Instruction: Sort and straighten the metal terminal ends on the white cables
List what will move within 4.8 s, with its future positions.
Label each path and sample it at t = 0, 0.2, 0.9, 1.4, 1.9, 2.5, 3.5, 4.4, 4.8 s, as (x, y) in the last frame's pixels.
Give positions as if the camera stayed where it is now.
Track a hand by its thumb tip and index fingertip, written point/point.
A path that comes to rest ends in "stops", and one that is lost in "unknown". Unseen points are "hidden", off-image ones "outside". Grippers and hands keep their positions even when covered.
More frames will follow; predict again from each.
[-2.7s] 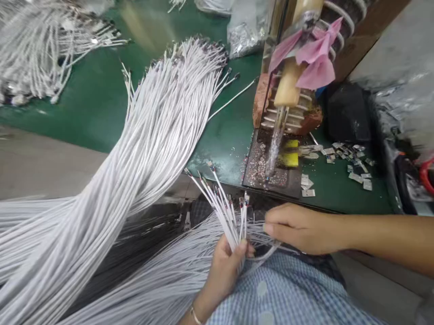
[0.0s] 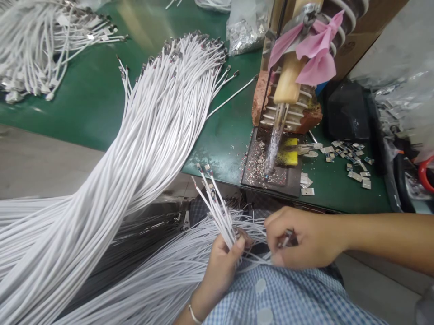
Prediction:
small bunch of white cables with metal terminals: (225, 224) (227, 224) (247, 226) (236, 226) (239, 226) (239, 229) (235, 231) (230, 230) (234, 228)
left hand: (243, 240)/(246, 241) (245, 240)/(245, 244) (260, 248)/(262, 245) (253, 245)/(253, 241) (252, 243)/(253, 244) (255, 248)/(257, 249) (250, 245)/(253, 251) (246, 242)/(252, 236) (246, 239)/(251, 240)
right hand: (276, 265)/(277, 262) (271, 265)/(258, 243) (275, 243)/(271, 249) (269, 240)/(270, 249) (262, 235)/(262, 235) (266, 233)/(274, 244) (265, 229)/(272, 240) (264, 244)/(276, 247) (269, 245)/(281, 250)

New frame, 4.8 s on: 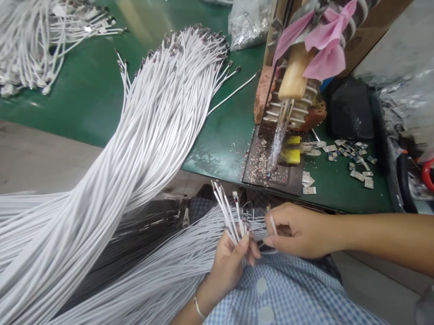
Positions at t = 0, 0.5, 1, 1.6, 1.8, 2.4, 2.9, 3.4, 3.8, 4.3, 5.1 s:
small bunch of white cables with metal terminals: (234, 226) (243, 233) (242, 233) (242, 231) (249, 234) (251, 234) (226, 228) (244, 228) (250, 229) (232, 225) (250, 227)
left hand: (246, 237)/(250, 238) (255, 244)/(256, 249) (254, 242)/(265, 247) (256, 243)/(267, 243) (263, 248)/(275, 249) (265, 252)/(276, 251) (228, 216)/(232, 217) (246, 217)/(255, 214) (254, 221)/(261, 213) (242, 223)/(244, 219) (256, 241)/(261, 244)
right hand: (269, 243)/(281, 248) (266, 231)/(266, 236) (267, 229)/(264, 238) (267, 234)/(273, 247) (263, 234)/(261, 237) (263, 233)/(270, 241) (291, 291)/(297, 286) (270, 242)/(257, 239) (268, 240)/(264, 243) (263, 227)/(275, 235) (261, 235)/(269, 236)

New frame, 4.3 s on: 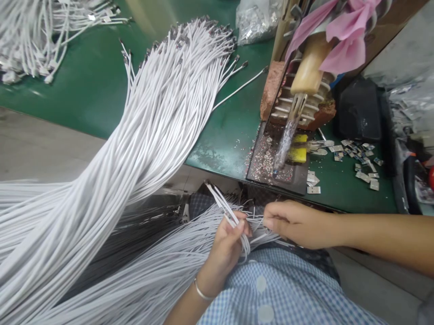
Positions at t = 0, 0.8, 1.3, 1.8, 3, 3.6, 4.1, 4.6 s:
small bunch of white cables with metal terminals: (234, 222) (251, 224) (251, 224) (259, 226) (234, 220) (254, 226) (262, 231) (266, 234)
left hand: (244, 220)/(245, 217) (257, 238)/(261, 242) (256, 236)/(261, 235) (268, 245)/(271, 235) (237, 225)/(250, 226) (261, 240)/(274, 246) (270, 249)/(281, 253) (277, 258)/(287, 255)
right hand: (265, 225)/(277, 233) (263, 232)/(271, 234) (277, 232)/(278, 241) (272, 240)/(257, 239) (269, 245)/(288, 252) (265, 218)/(275, 238) (264, 226)/(278, 236) (264, 230)/(273, 234)

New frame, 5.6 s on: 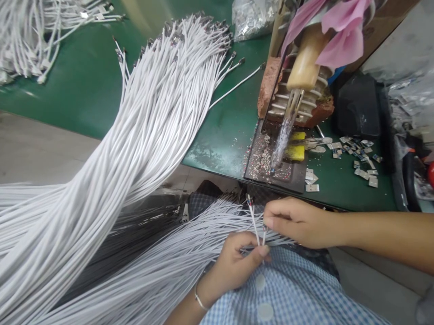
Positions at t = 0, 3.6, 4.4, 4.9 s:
left hand: (266, 248)/(268, 259) (156, 119)/(142, 95) unknown
right hand: (266, 223)/(278, 234) (283, 250)/(276, 258) (285, 251)/(276, 254) (284, 248)/(274, 250)

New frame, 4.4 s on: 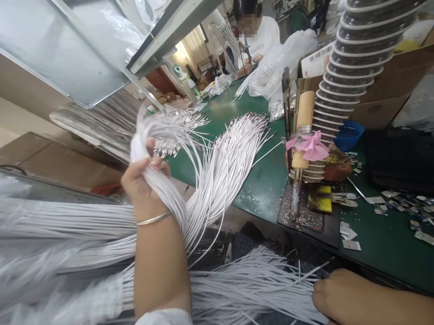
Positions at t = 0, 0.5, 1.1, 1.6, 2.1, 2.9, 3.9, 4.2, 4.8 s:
thick bunch of white cables with metal terminals: (151, 162) (152, 169) (213, 168) (219, 166) (177, 172) (269, 254) (264, 261) (266, 260) (268, 256)
left hand: (158, 157)/(147, 139) (149, 158)/(141, 144) (224, 168)/(220, 166) (224, 172)/(223, 169) (188, 173)/(185, 164) (287, 268)/(289, 278) (289, 292)/(289, 291) (292, 293)/(291, 297) (286, 281)/(289, 285)
right hand: (338, 324)/outside (337, 320)/(325, 320) (334, 317)/(322, 315) (335, 316)/(325, 315) unknown

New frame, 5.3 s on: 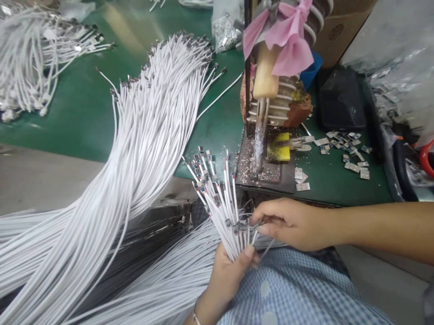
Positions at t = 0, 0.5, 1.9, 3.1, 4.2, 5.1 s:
left hand: (253, 246)/(252, 254) (247, 244)/(249, 251) (242, 241)/(244, 243) (250, 243)/(246, 244) (250, 243)/(248, 240) (246, 238)/(246, 246)
right hand: (261, 229)/(253, 231) (268, 229)/(258, 235) (266, 227)/(262, 228) (265, 244)/(262, 240) (261, 230)/(262, 235) (265, 242)/(247, 226)

